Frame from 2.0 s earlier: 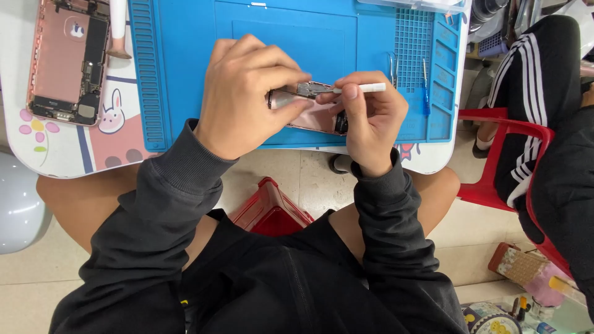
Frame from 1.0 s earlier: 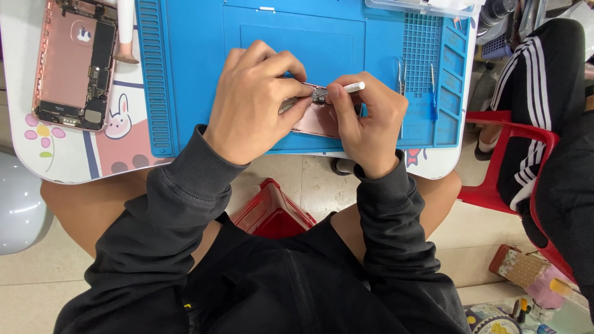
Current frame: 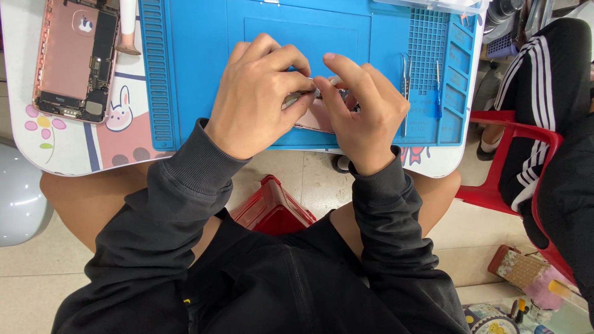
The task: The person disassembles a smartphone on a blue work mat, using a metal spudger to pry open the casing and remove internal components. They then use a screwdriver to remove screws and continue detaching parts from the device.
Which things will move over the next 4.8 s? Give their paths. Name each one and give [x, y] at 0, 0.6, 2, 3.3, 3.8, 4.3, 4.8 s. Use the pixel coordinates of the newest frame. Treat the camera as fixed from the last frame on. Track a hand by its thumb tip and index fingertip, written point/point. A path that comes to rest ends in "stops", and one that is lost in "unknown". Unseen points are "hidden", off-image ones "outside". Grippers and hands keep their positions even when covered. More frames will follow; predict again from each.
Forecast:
small opened pink smartphone: [311, 104] [313, 104] [314, 106] [315, 105] [316, 107] [317, 119] [321, 122]
white-handled precision tool: [327, 84] [346, 63] [331, 68] [347, 80] [461, 77] hidden hidden
left hand: [314, 87]/[306, 96] [316, 89]/[314, 90] [314, 89]/[314, 90] [314, 87]/[307, 80] [312, 96]/[308, 82] [325, 109]/[321, 101] [328, 111]/[324, 109]
right hand: [323, 70]/[328, 61] [348, 78]/[341, 63] [341, 74]/[327, 68] [340, 76]/[347, 72] [484, 88]/[487, 92] outside outside/[523, 16]

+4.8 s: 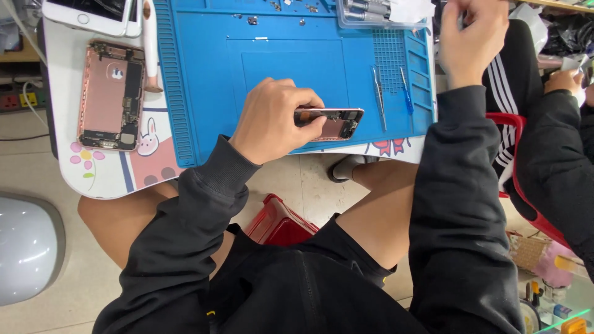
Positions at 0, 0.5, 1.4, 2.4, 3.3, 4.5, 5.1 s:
small opened pink smartphone: [317, 124] [318, 115] [321, 116] [320, 113] [319, 114] [325, 114] [317, 112]
left hand: [322, 114]/[318, 114] [322, 111]/[321, 103] [324, 116]/[327, 106] [327, 115]/[329, 108] [329, 115]/[321, 112] [327, 115]/[325, 109] [317, 108]/[319, 94]
right hand: outside/[461, 23] [414, 29]/[428, 36] [419, 36]/[412, 39] [332, 98]/[329, 103] [333, 93]/[321, 99] [350, 108]/[350, 102] [326, 107]/[336, 95]

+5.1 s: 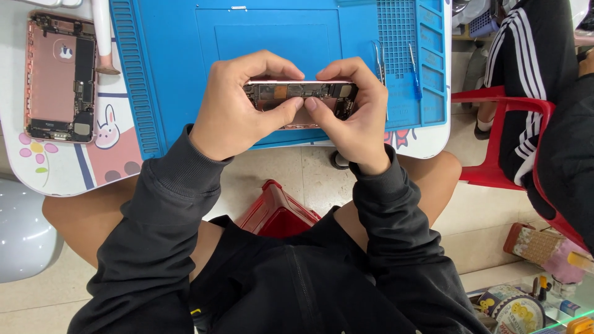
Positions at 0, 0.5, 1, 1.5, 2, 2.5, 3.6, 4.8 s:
small opened pink smartphone: [299, 102] [295, 106] [285, 103] [273, 93] stops
curved metal tweezers: [381, 74] [381, 74] [381, 74] [377, 74] [369, 86] [327, 92] stops
left hand: [299, 97]/[301, 81] [294, 103]/[297, 83] [289, 88]/[274, 76] [280, 81]/[272, 69] [280, 80]/[271, 68] [283, 81]/[286, 74] [282, 92]/[277, 91] [284, 91]/[278, 90]
right hand: [310, 96]/[322, 81] [306, 97]/[318, 85] [298, 99]/[303, 78] [367, 78]/[381, 75] [365, 83]/[362, 79] [319, 92]/[322, 88] stops

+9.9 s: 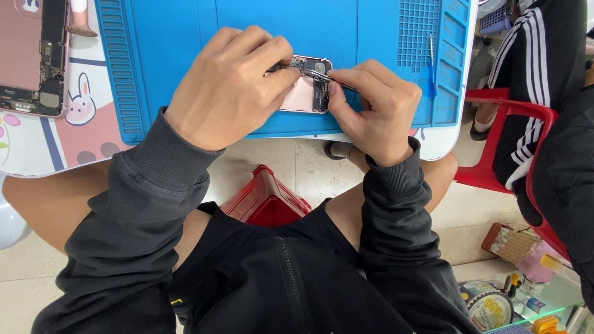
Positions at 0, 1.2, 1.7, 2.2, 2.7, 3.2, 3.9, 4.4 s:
curved metal tweezers: [343, 84] [341, 87] [341, 87] [341, 86] [340, 86] [341, 84] [373, 65] [386, 64]
left hand: [291, 71]/[285, 76] [290, 75]/[286, 71] [288, 64]/[275, 83] [289, 67]/[280, 80] [292, 71]/[279, 81] [291, 75]/[288, 74] [282, 69]/[282, 57] [284, 70]/[275, 52]
right hand: [334, 80]/[329, 77] [330, 82]/[329, 78] [331, 81]/[328, 79] [333, 81]/[330, 79] [330, 81]/[328, 79] [330, 80]/[329, 77] [380, 66]/[381, 47] [371, 59]/[367, 40]

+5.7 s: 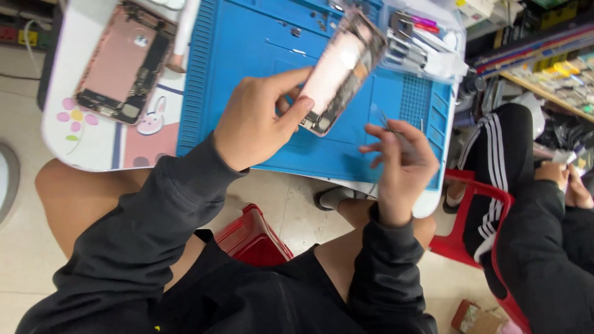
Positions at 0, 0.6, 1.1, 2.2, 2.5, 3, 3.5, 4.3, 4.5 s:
small opened pink smartphone: [341, 73] [326, 130] stops
curved metal tweezers: [396, 135] [433, 141] [369, 131] [360, 138] stops
left hand: [310, 101]/[319, 62] [310, 110]/[325, 106] [316, 104]/[320, 102] [308, 135]/[301, 137] [309, 133]/[301, 136] [309, 133]/[299, 135] [309, 131]/[298, 137] [310, 135]/[306, 140] [308, 131]/[311, 138]
right hand: [389, 130]/[387, 123] [416, 133]/[405, 131] [348, 128]/[333, 143] [342, 133]/[333, 138] stops

